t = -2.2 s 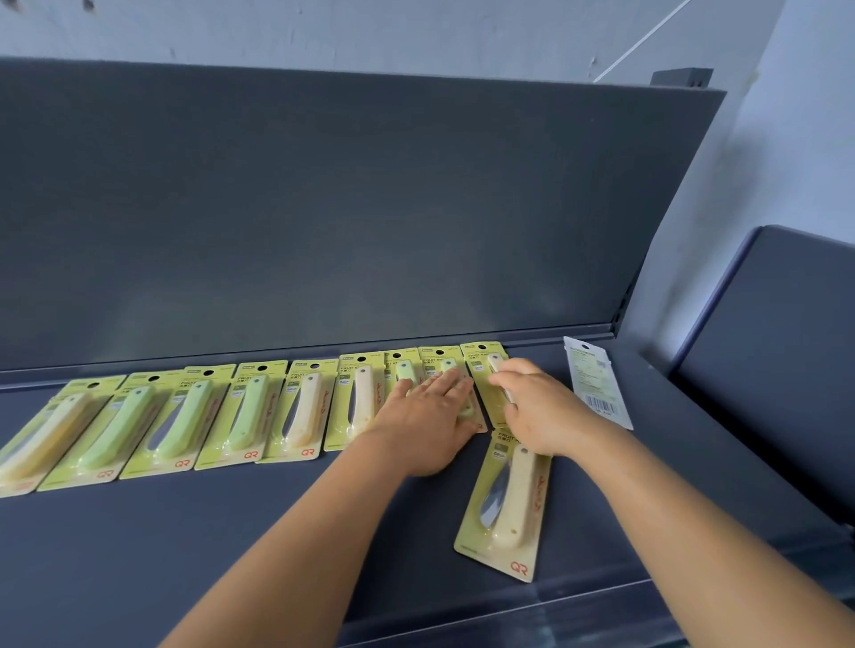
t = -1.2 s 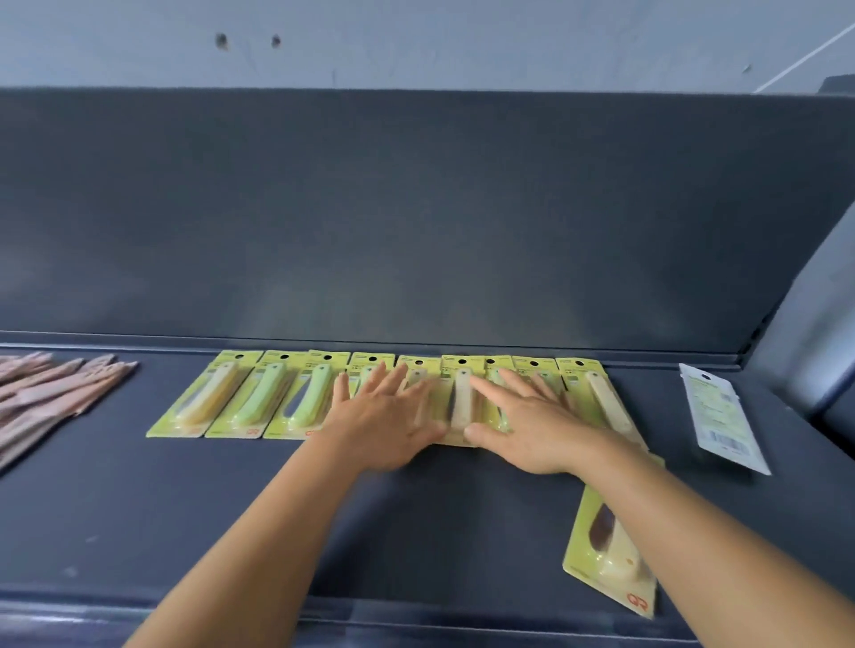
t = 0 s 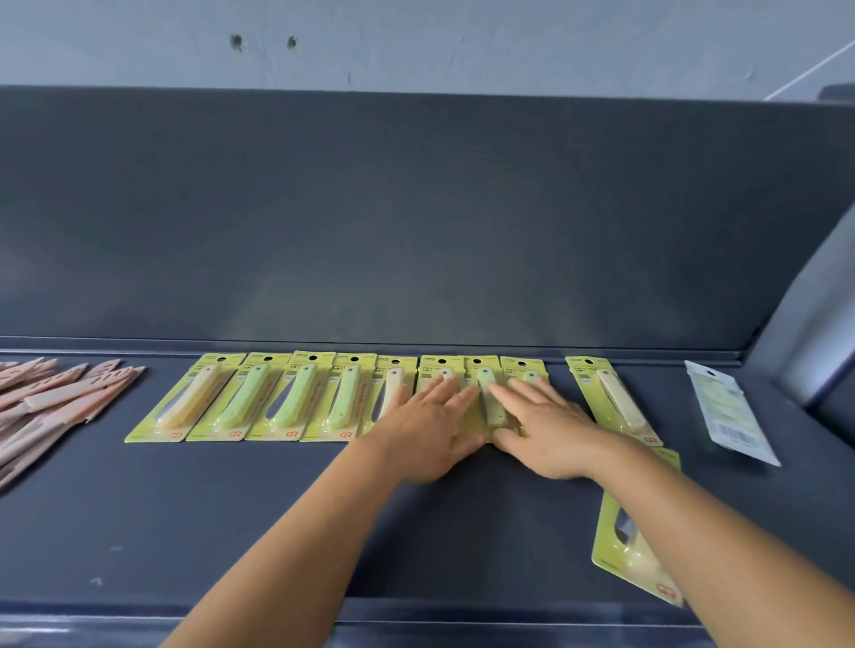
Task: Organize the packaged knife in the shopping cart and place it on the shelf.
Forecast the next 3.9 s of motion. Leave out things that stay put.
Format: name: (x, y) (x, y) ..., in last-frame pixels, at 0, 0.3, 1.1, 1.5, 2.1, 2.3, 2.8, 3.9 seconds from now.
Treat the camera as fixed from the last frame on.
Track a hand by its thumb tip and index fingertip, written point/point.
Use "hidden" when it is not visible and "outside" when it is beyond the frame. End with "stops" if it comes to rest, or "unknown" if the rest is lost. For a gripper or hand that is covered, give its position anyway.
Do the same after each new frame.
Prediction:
packaged cream folding knife: (616, 399) (616, 399) (580, 393) stops
packaged cream folding knife: (635, 532) (635, 532) (635, 532) (635, 532) (699, 499) (699, 502) (662, 439) (649, 393)
packaged green folding knife: (731, 413) (731, 413) (731, 413) (731, 413) (731, 413) (731, 413) (731, 413) (693, 389)
left hand: (481, 430)/(475, 378) (474, 425)/(459, 388) (563, 431)/(561, 388) (605, 430)/(610, 392) (600, 429)/(610, 402) (599, 428)/(609, 401) (600, 426)/(612, 399) (664, 428)/(663, 400)
right hand: (494, 426)/(487, 376) (490, 425)/(489, 375) (586, 414)/(571, 385) (638, 420)/(636, 393) (695, 496)/(691, 471) (717, 510)/(706, 465) (662, 474)/(651, 450) (745, 395)/(720, 363)

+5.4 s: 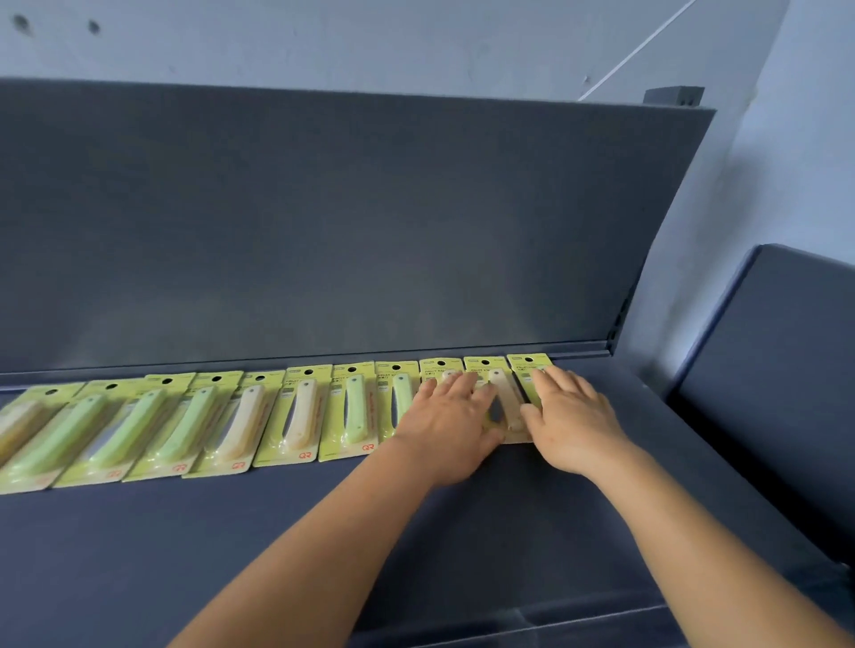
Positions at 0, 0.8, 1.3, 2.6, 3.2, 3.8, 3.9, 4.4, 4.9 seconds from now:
left hand: (502, 421)/(494, 376) outside outside outside outside outside outside outside outside
right hand: (522, 397)/(532, 359) outside outside outside outside outside outside outside outside

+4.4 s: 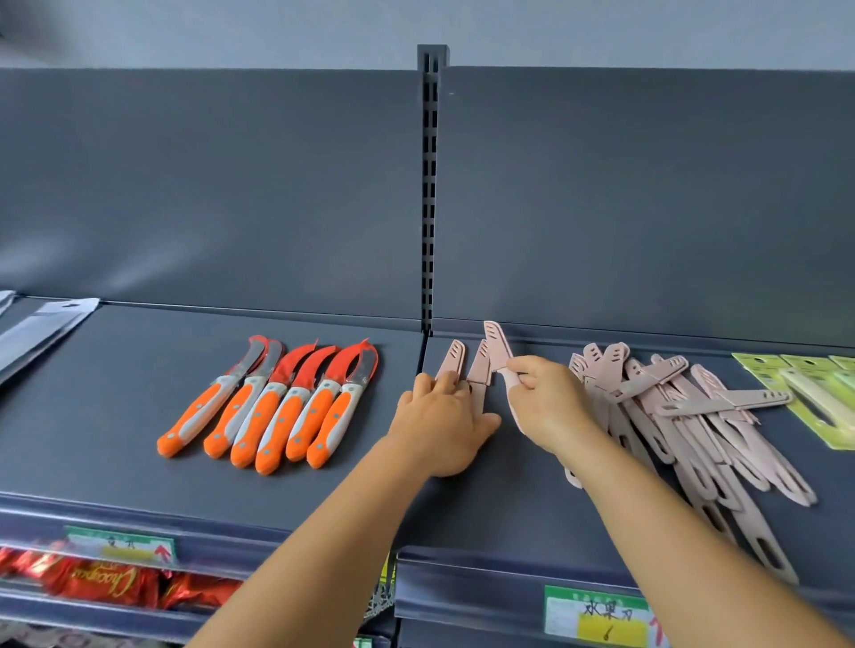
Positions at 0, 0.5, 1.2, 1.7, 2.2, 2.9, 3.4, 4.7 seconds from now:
pink sheathed fruit knife: (478, 377) (477, 396) (498, 367) (508, 358) (508, 358) (508, 358) (502, 367) (489, 370)
pink sheathed fruit knife: (505, 370) (478, 357) (472, 367) (471, 361) (479, 364) (472, 366) stops
left hand: (492, 410)/(466, 399) (463, 394)/(469, 362) (476, 399)/(486, 370) (472, 395)/(484, 367) (470, 407)/(481, 397) (471, 403)/(480, 378) (493, 411)/(481, 406) (581, 441)/(579, 406)
right hand: (515, 374)/(506, 357) (489, 369)/(481, 387) (491, 398)/(494, 395) (483, 392)/(467, 376) (477, 390)/(476, 386) (482, 388)/(474, 376) (511, 394)/(505, 400) (582, 430)/(582, 398)

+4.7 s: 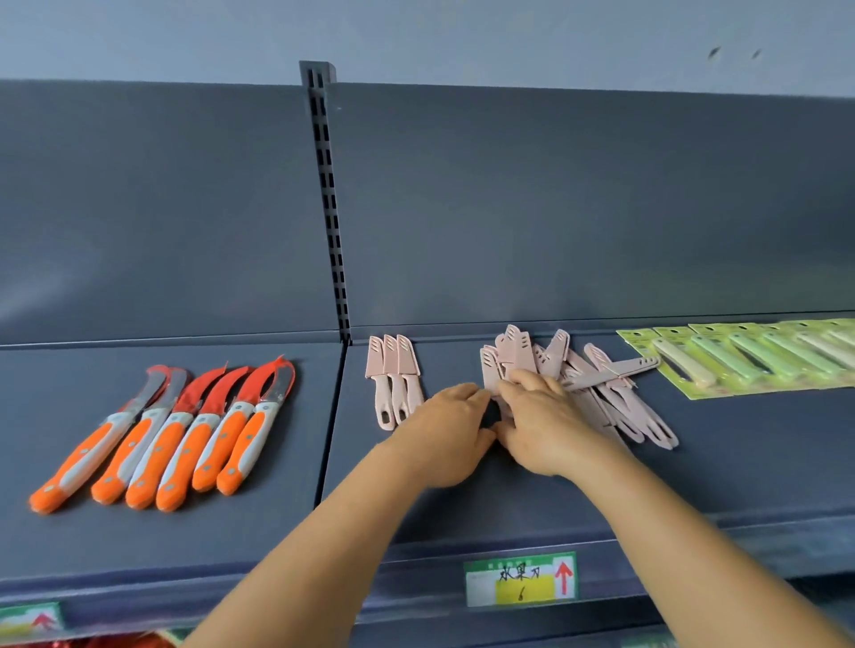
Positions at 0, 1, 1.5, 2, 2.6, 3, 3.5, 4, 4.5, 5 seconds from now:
pink sheathed fruit knife: (492, 377) (464, 382) (469, 365) (456, 356) (424, 373) stops
pink sheathed fruit knife: hidden (515, 363) (504, 364) (492, 352) (492, 352) (492, 352) (492, 359) (454, 364) (436, 368) (434, 369)
left hand: (492, 424)/(491, 393) (515, 424)/(487, 418) (442, 405)/(447, 390) (440, 382)/(444, 372) (422, 399)/(420, 404) (419, 397)/(425, 384) (456, 414)/(447, 379) (455, 415)/(446, 383) (456, 413)/(451, 376) (470, 412)/(470, 383)
right hand: (494, 414)/(493, 386) (513, 393)/(504, 377) (500, 392)/(494, 369) (444, 367)/(439, 382) (449, 373)/(426, 370) (435, 373)/(442, 389) (505, 394)/(496, 374) (475, 389)/(473, 397) (454, 384)/(440, 389) (527, 399)/(511, 380)

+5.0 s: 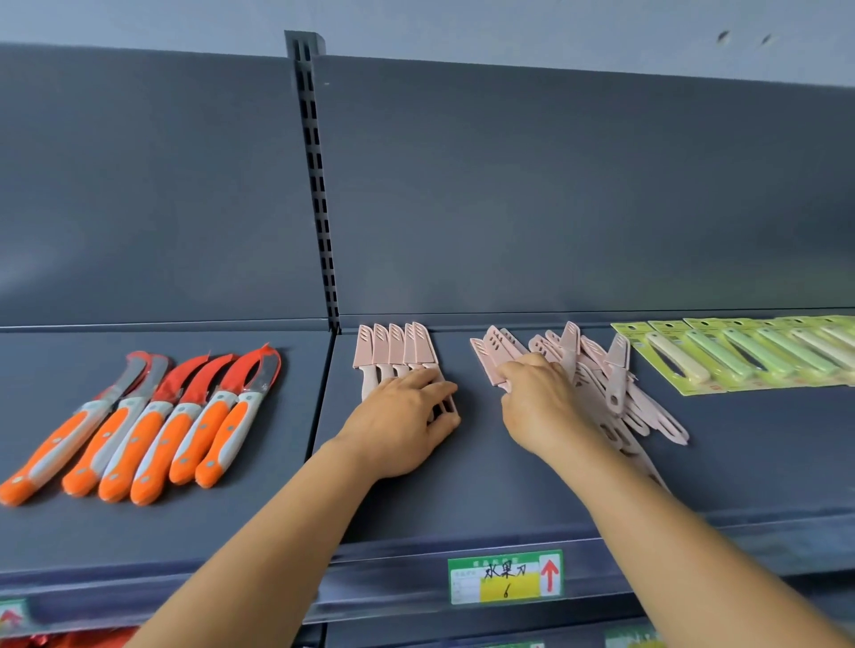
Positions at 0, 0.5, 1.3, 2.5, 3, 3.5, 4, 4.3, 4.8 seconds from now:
pink sheathed fruit knife: (490, 366) (455, 362) (434, 360) stops
pink sheathed fruit knife: hidden hidden (475, 373) (448, 355) stops
pink sheathed fruit knife: hidden hidden (503, 345) (503, 345) (512, 359) (486, 374) (481, 365) (483, 348) (462, 358)
left hand: (458, 406)/(459, 376) (455, 408)/(457, 381) (474, 406)/(466, 367) (468, 406)/(460, 383) (490, 406)/(480, 364) (486, 405)/(475, 380) stops
right hand: (517, 393)/(502, 373) (471, 364)/(453, 348) (497, 393)/(482, 381) (472, 375)/(482, 381) (536, 388)/(512, 355) (494, 377)/(499, 384) (506, 396)/(492, 397) (511, 373)/(501, 369) (493, 374)/(483, 390)

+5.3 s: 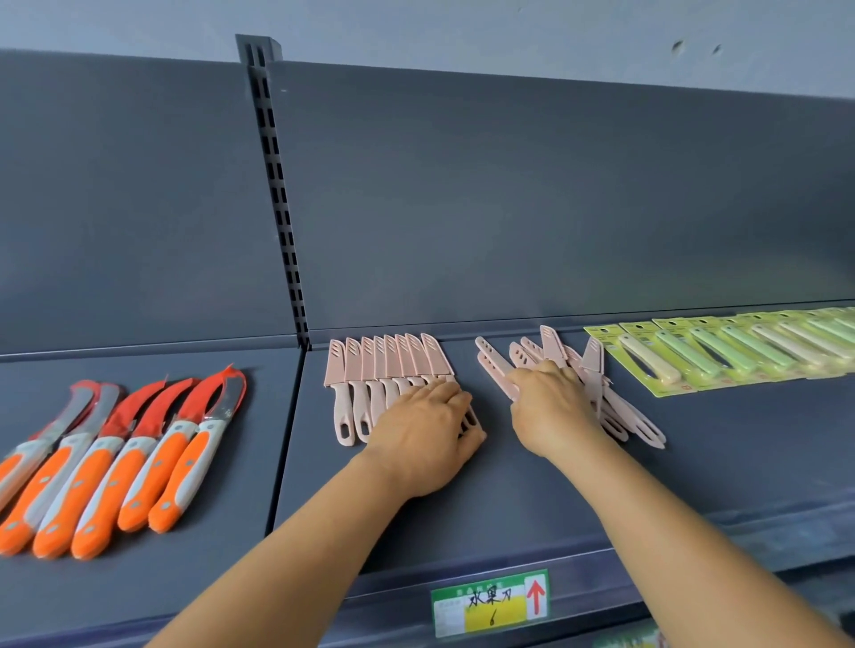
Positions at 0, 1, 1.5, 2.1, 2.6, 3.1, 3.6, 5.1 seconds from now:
pink sheathed fruit knife: (501, 369) (453, 365) stops
pink sheathed fruit knife: hidden hidden (470, 372) (489, 386) (489, 366) (472, 369) (468, 369) (465, 370)
pink sheathed fruit knife: hidden hidden hidden hidden (506, 357) (506, 357) (506, 357) (483, 370)
left hand: (486, 420)/(474, 382) (475, 418)/(473, 393) (476, 419)/(475, 387) (501, 421)/(488, 386) (493, 415)/(487, 386) (490, 416)/(480, 389) (491, 415)/(480, 393) (507, 415)/(497, 390)
right hand: (523, 403)/(508, 369) (479, 378)/(462, 378) (475, 390)/(458, 396) (520, 418)/(490, 390) (526, 389)/(508, 372) (498, 374)/(475, 369) (489, 383)/(474, 389) (513, 386)/(494, 384)

